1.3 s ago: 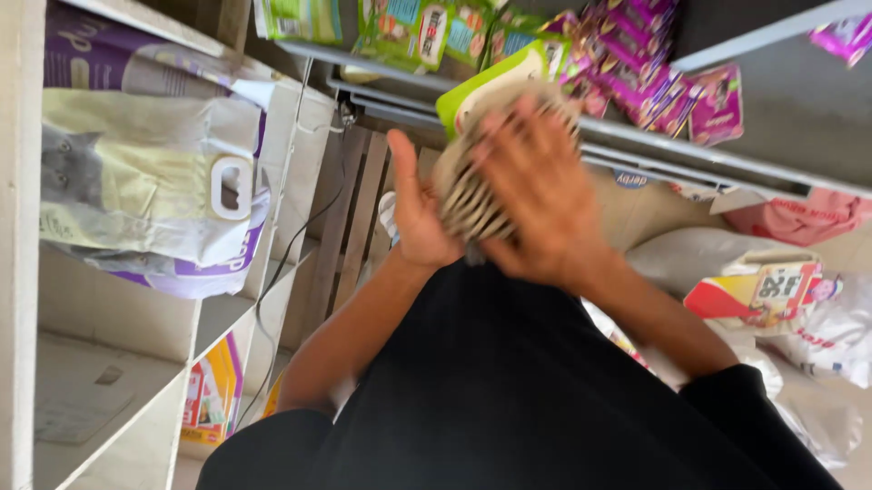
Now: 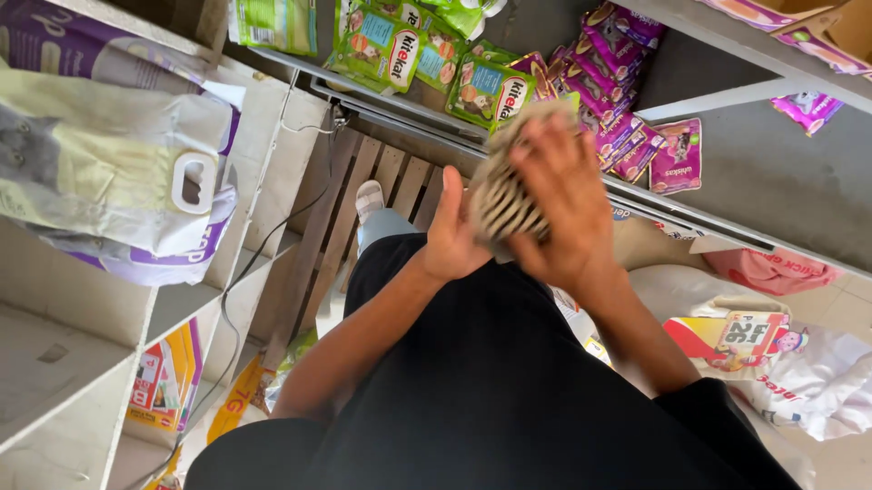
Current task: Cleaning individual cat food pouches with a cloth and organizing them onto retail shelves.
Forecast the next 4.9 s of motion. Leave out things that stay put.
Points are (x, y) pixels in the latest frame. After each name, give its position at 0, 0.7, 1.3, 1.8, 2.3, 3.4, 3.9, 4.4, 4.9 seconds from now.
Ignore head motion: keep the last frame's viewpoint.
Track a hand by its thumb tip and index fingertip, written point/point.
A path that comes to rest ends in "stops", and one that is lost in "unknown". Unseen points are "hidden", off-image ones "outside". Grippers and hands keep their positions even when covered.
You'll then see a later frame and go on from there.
zebra-striped cloth: (518, 180) (377, 130) (273, 129) (272, 75) (250, 100) (243, 108) (253, 135) (271, 98) (371, 89)
green Kitekat cat food pouch: hidden hidden (340, 70) (316, 57) (291, 44) (256, 18) (235, 13) (321, 46) (354, 6)
left hand: (447, 166)/(528, 153) (302, 116)/(411, 105) (238, 61)/(342, 84) (225, 63)/(323, 80) (201, 42)/(304, 61) (159, 9)/(276, 26) outside (229, 55)/(327, 71) outside
right hand: (504, 225)/(514, 155) (364, 191)/(365, 95) (274, 174)/(279, 83) (254, 145)/(254, 51) (249, 167)/(232, 75) (248, 175)/(226, 86) (256, 183)/(234, 104) (281, 150)/(264, 70) (314, 121)/(391, 31)

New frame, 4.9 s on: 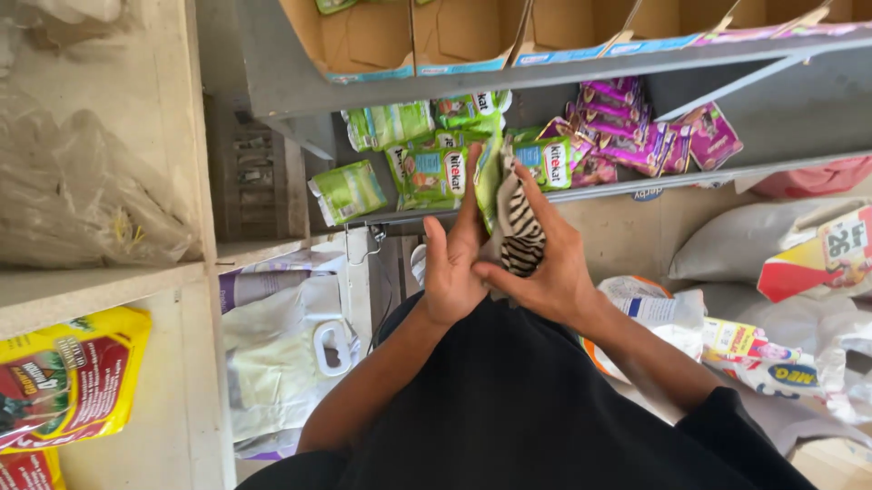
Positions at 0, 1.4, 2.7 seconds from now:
zebra-striped cloth: (518, 225) (505, 109) (459, 179)
green Kitekat cat food pouch: (489, 180) outside hidden
left hand: (422, 217)/(487, 157) (366, 19)/outside unknown
right hand: (483, 266)/(515, 181) (503, 115)/(503, 63) (464, 193)/(467, 151)

